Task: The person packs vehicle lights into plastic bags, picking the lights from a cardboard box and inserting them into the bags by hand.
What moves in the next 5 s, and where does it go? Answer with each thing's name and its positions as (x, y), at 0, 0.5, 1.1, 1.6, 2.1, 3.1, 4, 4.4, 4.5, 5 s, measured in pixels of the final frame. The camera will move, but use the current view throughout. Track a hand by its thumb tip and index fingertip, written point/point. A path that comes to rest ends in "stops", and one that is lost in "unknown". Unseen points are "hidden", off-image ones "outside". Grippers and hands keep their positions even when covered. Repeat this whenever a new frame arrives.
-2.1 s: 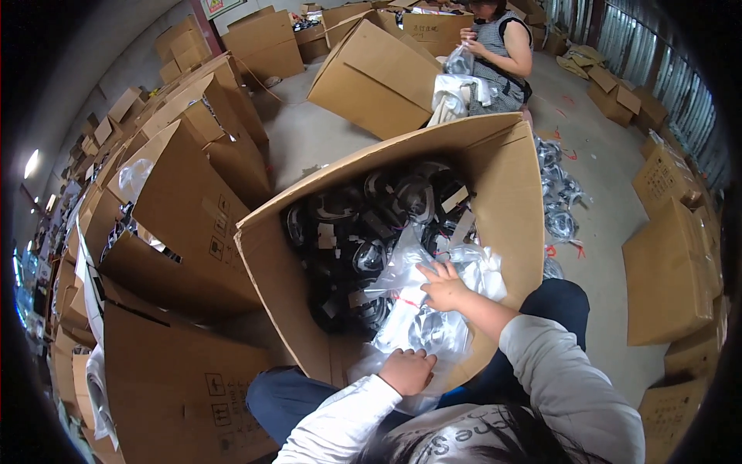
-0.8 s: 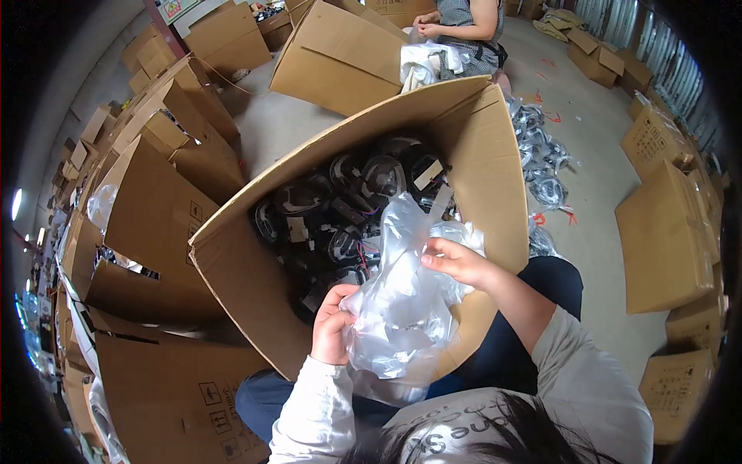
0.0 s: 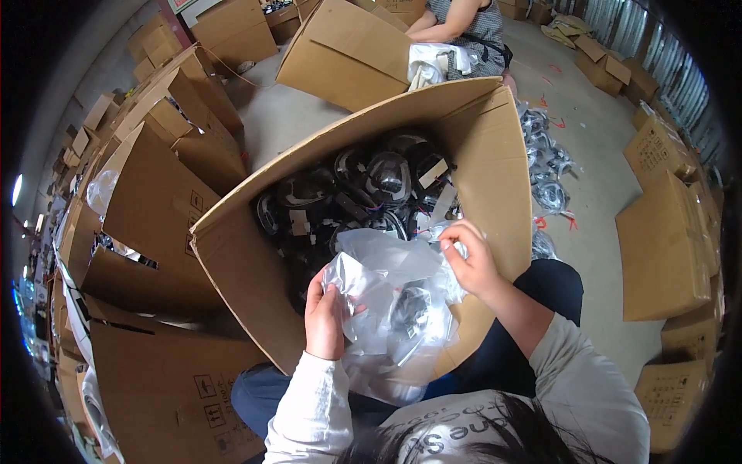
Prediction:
clear plastic bag: (392, 290) (390, 297) (401, 304) (403, 304) (405, 303) (410, 325) (422, 296) (411, 317) (428, 285) (445, 159)
left hand: (330, 286)/(334, 267) (355, 293)/(358, 275) (370, 299)/(371, 283) (373, 301)/(376, 285) (373, 301)/(374, 284) (407, 313)/(405, 318) (380, 316)/(374, 322) (374, 307)/(376, 306) (371, 289)/(376, 282) (358, 222)/(366, 198)
right hand: (446, 241)/(446, 239) (399, 316)/(396, 310) (387, 335)/(395, 314) (385, 341)/(394, 315) (385, 338)/(393, 318) (401, 304)/(412, 314) (456, 239)/(442, 227) (436, 294)/(425, 289) (435, 239)/(434, 227) (385, 182)/(385, 157)

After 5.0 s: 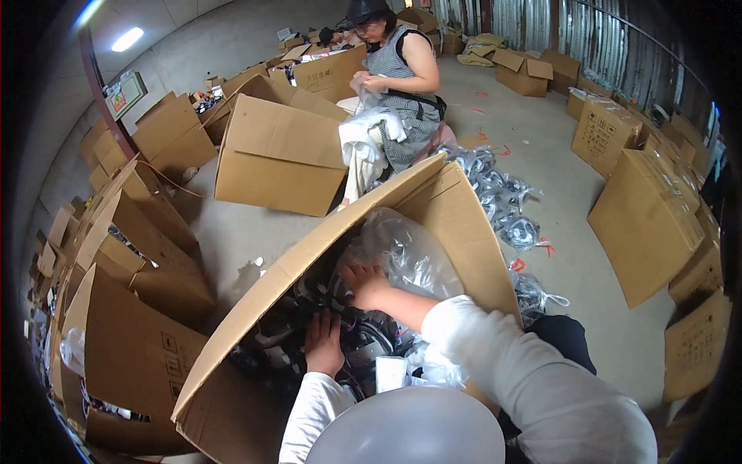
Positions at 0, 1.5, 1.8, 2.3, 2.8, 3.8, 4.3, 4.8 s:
clear plastic bag: (406, 255) (451, 362) (450, 357) (440, 367) (473, 394) (447, 392) (512, 427) (505, 328)
black vehicle light with clear lens: hidden (398, 418) (400, 417) (394, 428) (353, 445) outside outside outside
left hand: (336, 345)/(336, 319) (349, 446)/(338, 444) (350, 441)/(333, 438) (344, 439)/(343, 419) outside/(299, 441) outside/(357, 427) (376, 448)/(388, 416) outside
right hand: (350, 299)/(342, 271) (422, 433)/(410, 385) (419, 428)/(408, 383) (415, 425)/(395, 385) (441, 456)/(414, 405) (404, 428)/(370, 414) outside (549, 333)/(492, 310)

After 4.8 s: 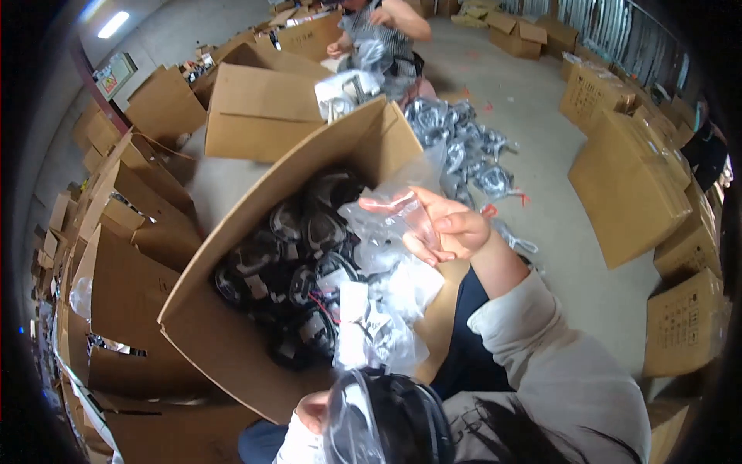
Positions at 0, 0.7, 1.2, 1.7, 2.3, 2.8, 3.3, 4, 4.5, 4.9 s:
clear plastic bag: (397, 215) (368, 339) (336, 319) (355, 369) (359, 365) (362, 335) (327, 354) (357, 340) (376, 219) (469, 161)
black vehicle light with clear lens: (383, 423) (363, 378) (332, 325) (353, 378) (362, 370) (365, 341) (315, 356) (352, 343) (370, 229) (472, 163)
left hand: (306, 419)/(352, 383) (298, 377)/(335, 338) (318, 366)/(291, 339) (348, 374)/(349, 356) (357, 382)/(362, 380) (373, 404)/(382, 405) (350, 368)/(347, 342) (398, 393)/(397, 391) (369, 371)/(369, 351) (379, 373)/(377, 349)
right hand: (440, 223)/(388, 200) (475, 308)/(357, 336) (397, 234)/(388, 210) (359, 368)/(335, 329) (379, 343)/(351, 332) (369, 266)/(370, 270) (373, 358)/(355, 347) (363, 303)/(358, 297) (538, 193)/(524, 202) (435, 160)/(439, 166)

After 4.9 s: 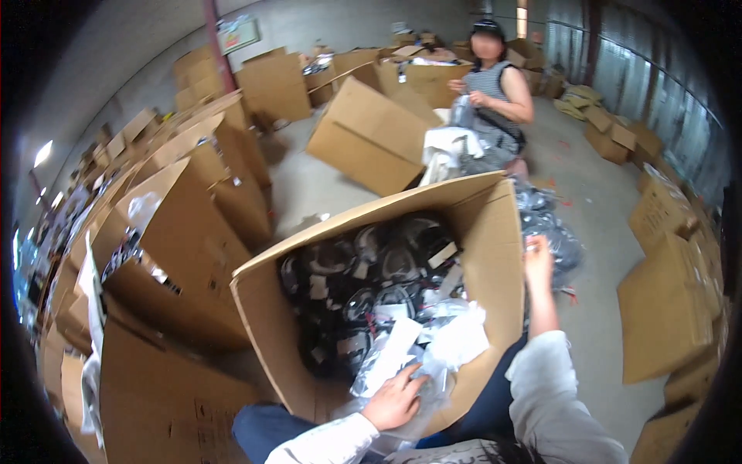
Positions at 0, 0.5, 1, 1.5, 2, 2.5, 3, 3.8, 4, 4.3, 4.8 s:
clear plastic bag: hidden (425, 381) (424, 391) (403, 351) (393, 343) (419, 317) (378, 338) (439, 340) (411, 335) (417, 324) (450, 305)
left hand: (417, 401)/(427, 379) (416, 401)/(422, 376) (407, 406)/(413, 384) (412, 363)/(396, 339) (390, 348)/(375, 321) (370, 335)/(384, 342) (361, 334)/(362, 319) (410, 374)/(406, 366) (365, 343)/(365, 348) (369, 348)/(367, 350) (371, 366)/(364, 352)
right hand: (529, 239)/(529, 245) (466, 297)/(467, 277) (425, 379)/(427, 373) (452, 339)/(442, 320) (442, 337)/(437, 292) (455, 307)/(446, 275) (407, 365)/(403, 360) (405, 362)/(411, 368) (450, 309)/(463, 315) (452, 308)/(449, 302) (442, 332)/(425, 312)

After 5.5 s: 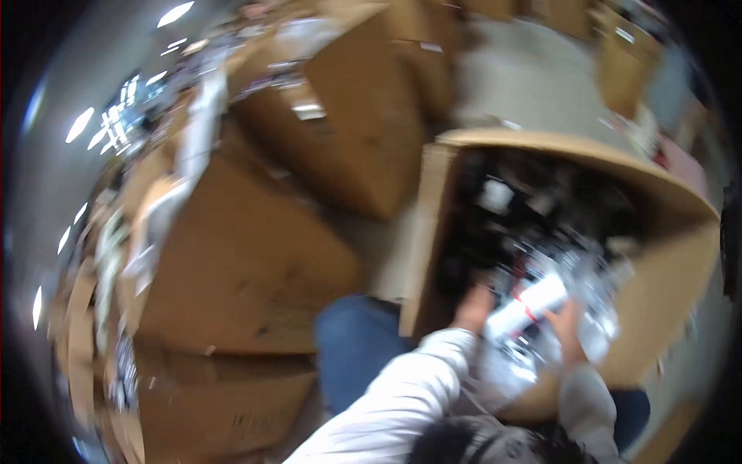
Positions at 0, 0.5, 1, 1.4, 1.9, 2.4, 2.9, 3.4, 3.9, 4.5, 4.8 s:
clear plastic bag: (586, 307) (568, 293) (573, 307) (570, 300) (591, 282) (565, 305) (579, 324) (587, 331) (591, 337) (595, 349) (599, 332)
black vehicle light with clear lens: (499, 306) (495, 319) (498, 367) (498, 354) (499, 433) (548, 379) (531, 369) (544, 370) (548, 368) (520, 395) (512, 398)
roll of plastic bags with red tie: (526, 307) (522, 304) (526, 292) (523, 292) (482, 277) stops
left hand: (502, 299)/(502, 294) (492, 318)/(487, 313) (533, 371)/(520, 360) (531, 353)/(515, 343) (535, 404)/(528, 413) (554, 312)/(564, 350) (543, 354)/(542, 345) (552, 312)/(568, 323) (554, 352)/(559, 313) (526, 348)/(536, 365) (539, 367)/(546, 378)
right hand: (557, 319)/(574, 304) (541, 305)/(561, 288) (552, 314)/(557, 298) (570, 295)/(571, 289) (608, 337)/(603, 319) (606, 319)/(573, 318) (590, 326)/(556, 326) (593, 327)/(558, 333) (602, 322)/(573, 320) (575, 390)/(599, 337) (581, 394)/(640, 315)

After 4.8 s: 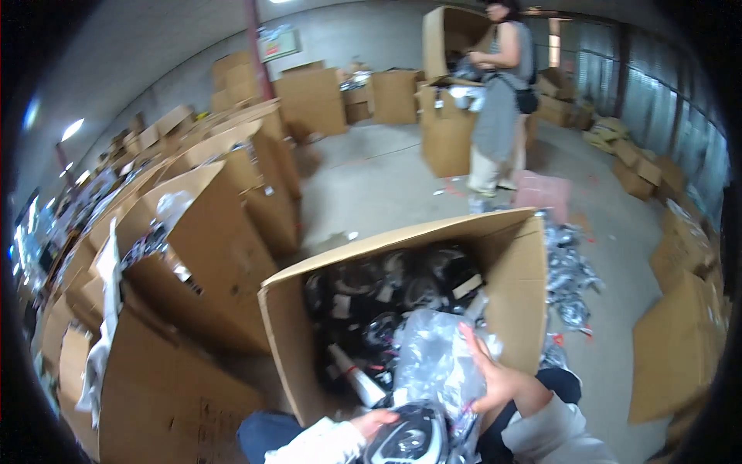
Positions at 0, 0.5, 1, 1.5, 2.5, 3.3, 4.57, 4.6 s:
clear plastic bag: (441, 360) (469, 358) (453, 323) (422, 376) (430, 374) (430, 380) (422, 393) (421, 393)
black vehicle light with clear lens: (408, 438) (378, 411) (344, 357) (389, 426) (417, 383) (422, 387) (418, 405) (417, 405)
left hand: (412, 408)/(433, 412) (345, 397)/(383, 364) (324, 362)/(305, 326) (340, 419)/(396, 396) (388, 373)/(370, 358) (411, 400)/(410, 369) (419, 414)/(427, 395) (419, 414)/(427, 395)
right hand: (463, 407)/(470, 329) (492, 318)/(509, 292) (495, 323)/(522, 291) (416, 393)/(402, 371) (482, 350)/(471, 328) (464, 361)/(452, 328) (433, 395)/(430, 340) (433, 395)/(430, 339)

